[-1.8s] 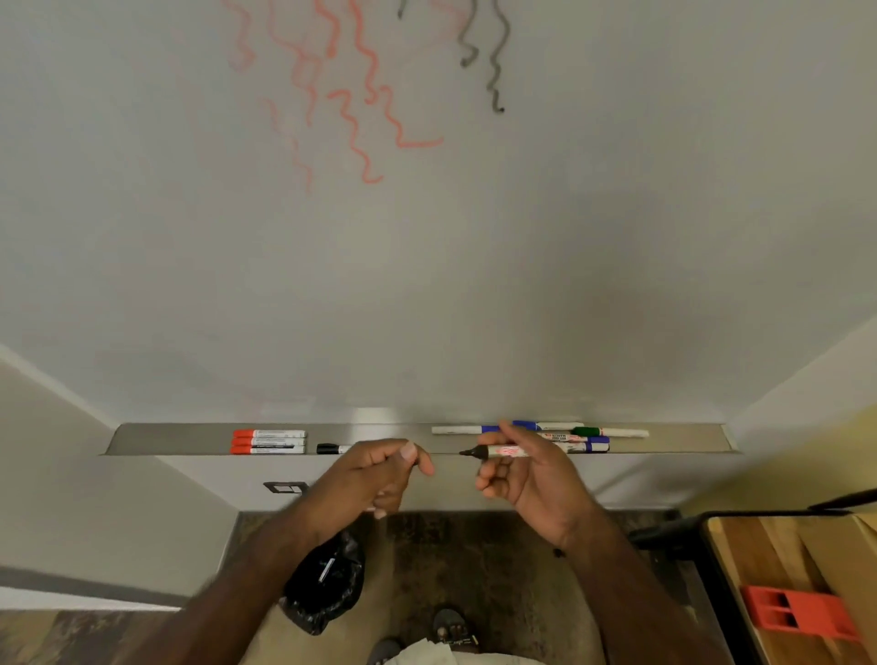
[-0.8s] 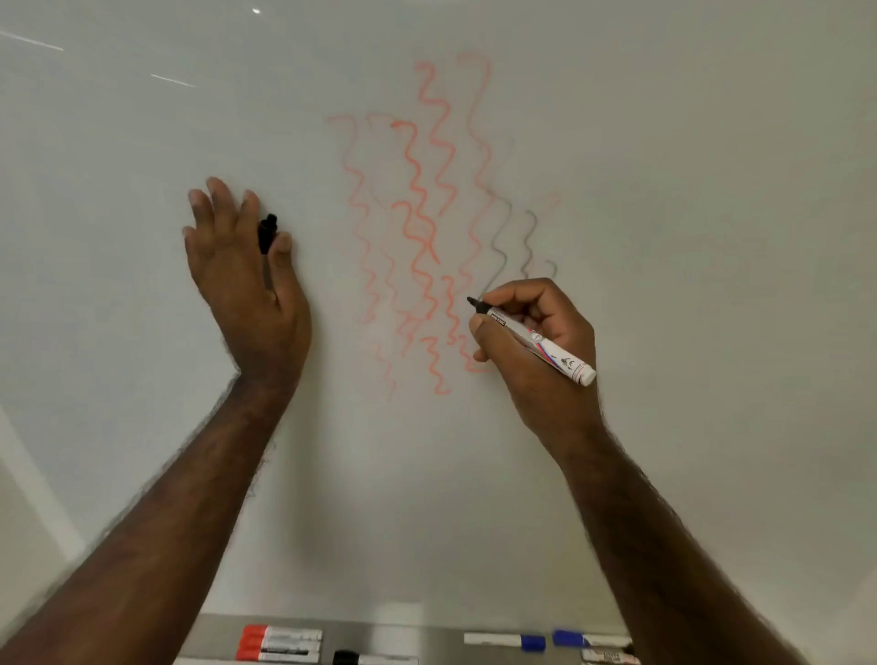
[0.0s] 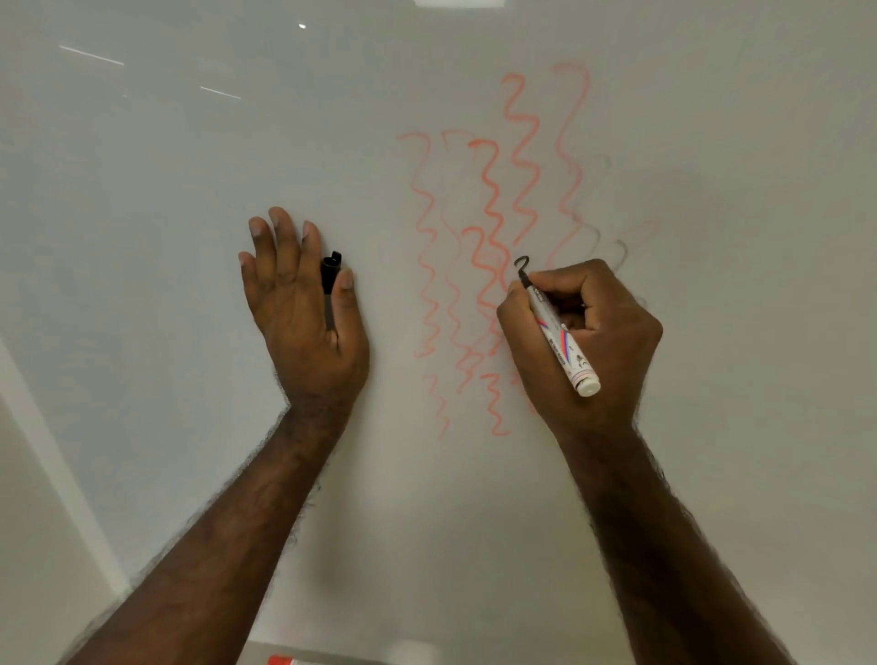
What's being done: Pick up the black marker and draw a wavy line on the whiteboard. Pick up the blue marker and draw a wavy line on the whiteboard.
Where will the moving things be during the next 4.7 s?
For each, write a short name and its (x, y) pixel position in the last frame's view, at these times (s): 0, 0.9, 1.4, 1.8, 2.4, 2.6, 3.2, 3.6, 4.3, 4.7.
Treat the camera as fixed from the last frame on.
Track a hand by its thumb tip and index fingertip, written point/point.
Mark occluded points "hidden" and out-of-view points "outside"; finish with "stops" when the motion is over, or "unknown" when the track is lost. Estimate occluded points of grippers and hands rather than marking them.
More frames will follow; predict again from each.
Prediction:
black whiteboard marker: (559, 333) (604, 384) (593, 410) (586, 447) (616, 422) (606, 454) (615, 485) (620, 490) (614, 554) (609, 616)
black marker cap: (330, 271) (328, 275) (328, 278) (328, 280) (327, 282) (328, 284) (329, 289) (328, 293) (344, 425) (429, 575)
left hand: (334, 273)/(302, 234) (334, 277)/(302, 238) (334, 280)/(302, 241) (334, 280)/(302, 243) (335, 285)/(302, 245) (336, 287)/(304, 248) (336, 293)/(305, 253) (336, 297)/(305, 258) (363, 450)/(344, 406) (446, 593)/(456, 551)
right hand: (533, 284)/(540, 287) (566, 328)/(575, 332) (566, 361)/(573, 363) (553, 397)/(562, 401) (582, 370)/(594, 367) (578, 402)/(587, 403) (582, 429)/(592, 430) (584, 434)/(596, 435) (564, 517)/(564, 497) (558, 570)/(557, 582)

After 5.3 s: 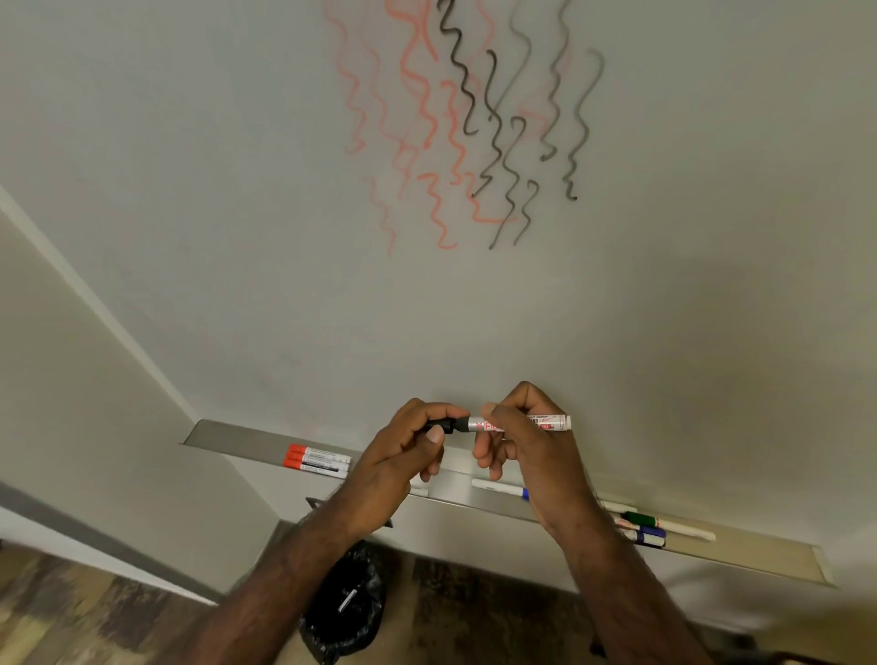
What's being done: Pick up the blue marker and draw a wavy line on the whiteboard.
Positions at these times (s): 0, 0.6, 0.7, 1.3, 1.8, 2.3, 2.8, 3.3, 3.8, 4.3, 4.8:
black whiteboard marker: (510, 424) (499, 461) (486, 470) (408, 475) (404, 470) (408, 483) (399, 479) stops
black marker cap: (440, 426) (445, 461) (434, 468) (379, 469) (381, 464) (384, 475) (376, 473) stops
blue marker with plain white barrel: (502, 488) (502, 488) (502, 488) (502, 488) (502, 488) (502, 488) (487, 483) (500, 492) (501, 482) (532, 480) (559, 507)
blue marker cap: (526, 494) (526, 494) (526, 494) (526, 494) (526, 494) (526, 494) hidden hidden hidden (499, 493) (522, 514)
left hand: (439, 428)/(462, 413) (461, 460)/(467, 461) (451, 462)/(458, 469) (379, 469)/(390, 458) (367, 484)/(377, 473) (359, 503)/(366, 493) (432, 476)/(435, 476) (475, 491)/(479, 480) (476, 490)/(478, 468) (510, 496)/(511, 493) (532, 519)/(541, 526)
right hand: (489, 410)/(495, 427) (477, 436)/(482, 462) (467, 443)/(470, 468) (425, 476)/(422, 469) (420, 475)/(417, 469) (435, 523)/(420, 490) (491, 512)/(493, 496) (507, 525)/(509, 503) (513, 497)/(511, 481) (510, 488)/(522, 477) (544, 480)/(530, 505)

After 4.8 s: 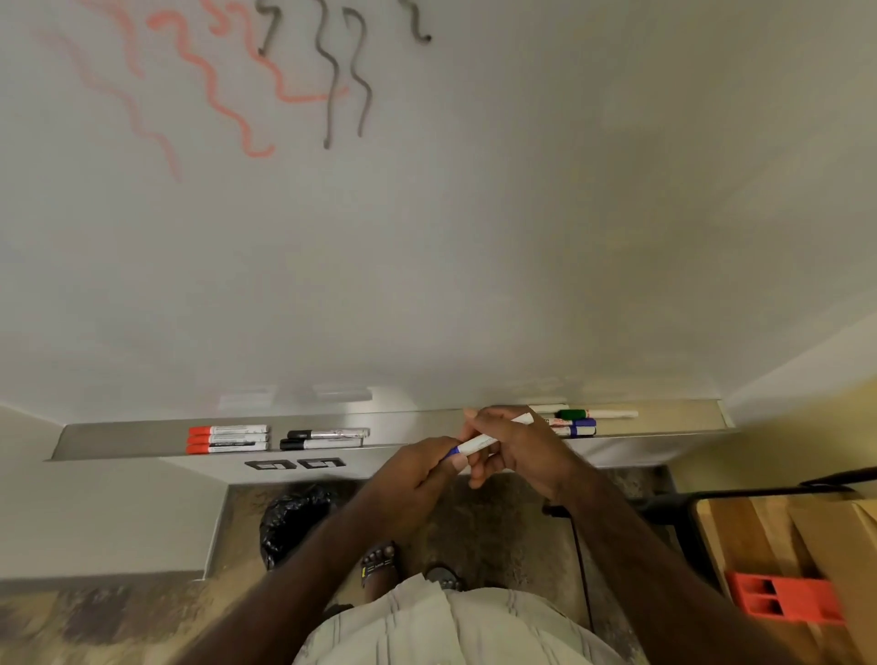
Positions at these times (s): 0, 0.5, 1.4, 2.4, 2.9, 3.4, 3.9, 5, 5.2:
blue marker with plain white barrel: (489, 437) (471, 463) (458, 365) outside outside (298, 129) (312, 138) (295, 196) (307, 191)
blue marker cap: (454, 451) (405, 423) (279, 351) outside outside outside outside outside outside
left hand: (462, 458)/(473, 462) (442, 487)/(462, 502) (270, 354)/(274, 313) outside outside outside outside outside outside
right hand: (470, 414)/(459, 442) (449, 441)/(438, 470) (406, 354)/(393, 354) outside outside (151, 54)/(174, 60) (184, 68)/(189, 71) (197, 154)/(195, 157) (205, 171)/(206, 164)

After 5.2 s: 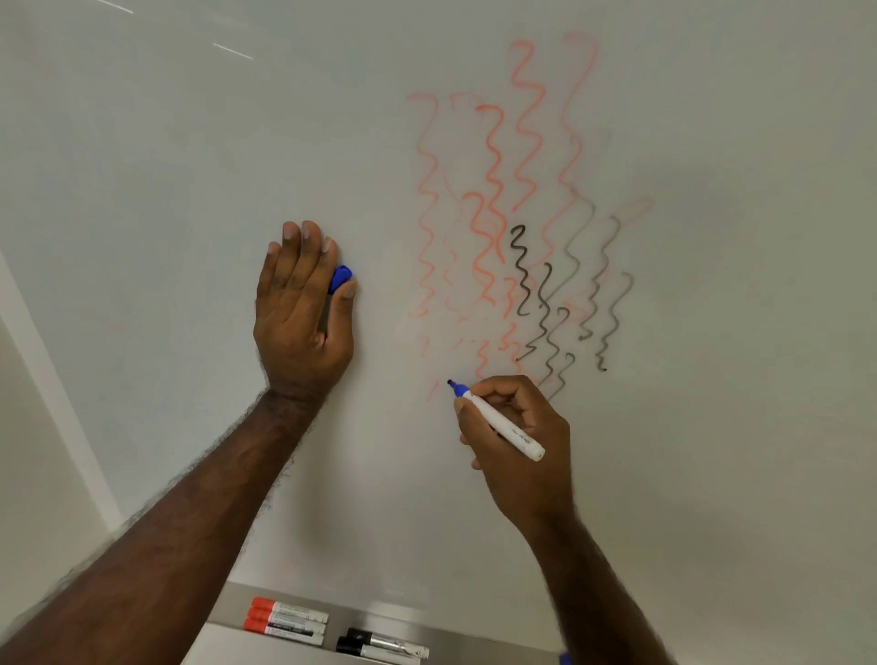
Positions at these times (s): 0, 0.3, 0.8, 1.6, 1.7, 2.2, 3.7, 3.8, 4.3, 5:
blue marker with plain white barrel: (497, 421) (514, 433) (508, 488) (451, 568) (434, 573) (345, 631) hidden hidden hidden hidden
blue marker cap: (338, 278) (340, 318) (388, 476) (384, 590) (368, 591) (296, 659) hidden hidden hidden hidden
left hand: (337, 281)/(319, 248) (345, 326)/(338, 289) (393, 486)/(416, 465) (380, 598)/(404, 585) (367, 600)/(390, 591) (278, 663)/(299, 626) outside outside outside outside
right hand: (470, 407)/(478, 406) (479, 421)/(487, 409) (497, 455)/(470, 478) (434, 530)/(426, 585) (419, 536)/(411, 590) (321, 619)/(315, 654) outside outside outside outside

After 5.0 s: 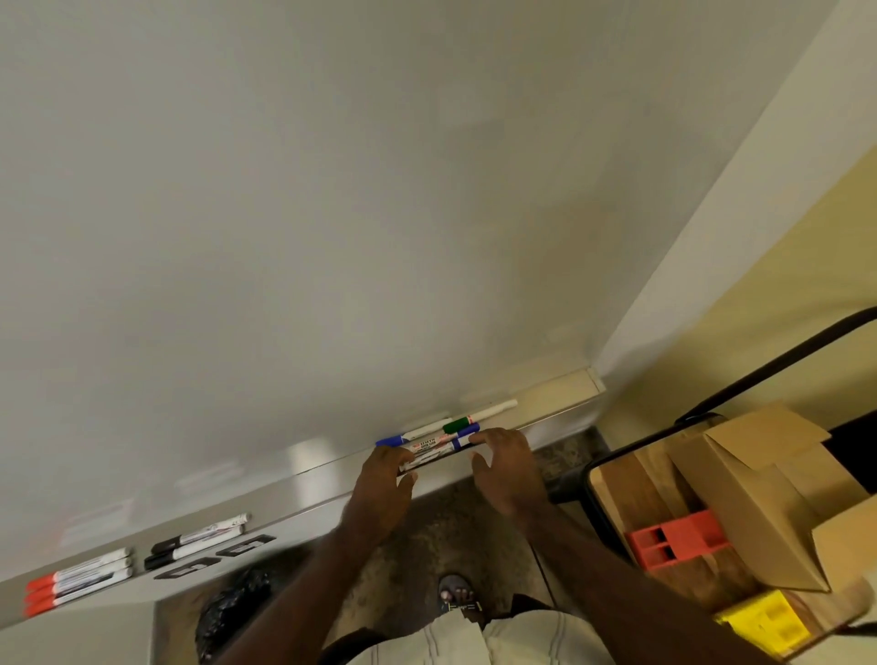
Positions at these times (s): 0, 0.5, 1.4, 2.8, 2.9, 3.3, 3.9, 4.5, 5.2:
blue marker with printed label: (436, 454) (417, 461) (395, 461) outside outside hidden hidden outside hidden
blue and white marker cap: (463, 443) (440, 452) (360, 489) outside hidden hidden hidden hidden hidden
left hand: (411, 477)/(413, 458) (382, 475)/(388, 474) (356, 480)/(361, 449) unknown
right hand: (471, 454)/(473, 435) (457, 457)/(452, 438) (362, 457)/(367, 465) outside outside unknown

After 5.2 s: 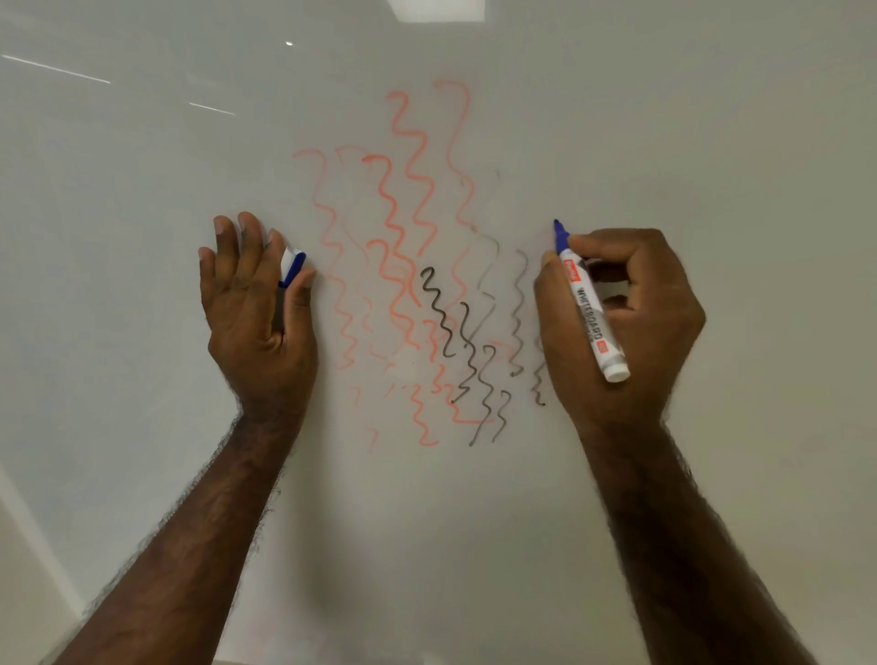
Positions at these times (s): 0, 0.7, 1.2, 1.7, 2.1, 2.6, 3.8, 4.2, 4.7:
blue marker with printed label: (591, 303) (580, 408) (540, 450) (514, 479) (512, 489) (494, 518) (370, 589) (323, 627) outside
blue and white marker cap: (290, 267) (293, 273) (294, 279) (300, 304) (294, 320) (343, 506) (308, 619) (265, 657) hidden
left hand: (295, 274)/(264, 242) (295, 281)/(264, 247) (295, 286)/(265, 254) (298, 311)/(271, 278) (297, 331)/(280, 293) (351, 519)/(359, 486) (307, 621)/(326, 575) (258, 658)/(276, 613) outside
right hand: (567, 265)/(580, 262) (546, 355)/(563, 361) (503, 405)/(517, 416) (480, 439)/(495, 457) (458, 467)/(479, 463) (432, 511)/(440, 501) (346, 539)/(325, 607) (293, 605)/(283, 649) outside

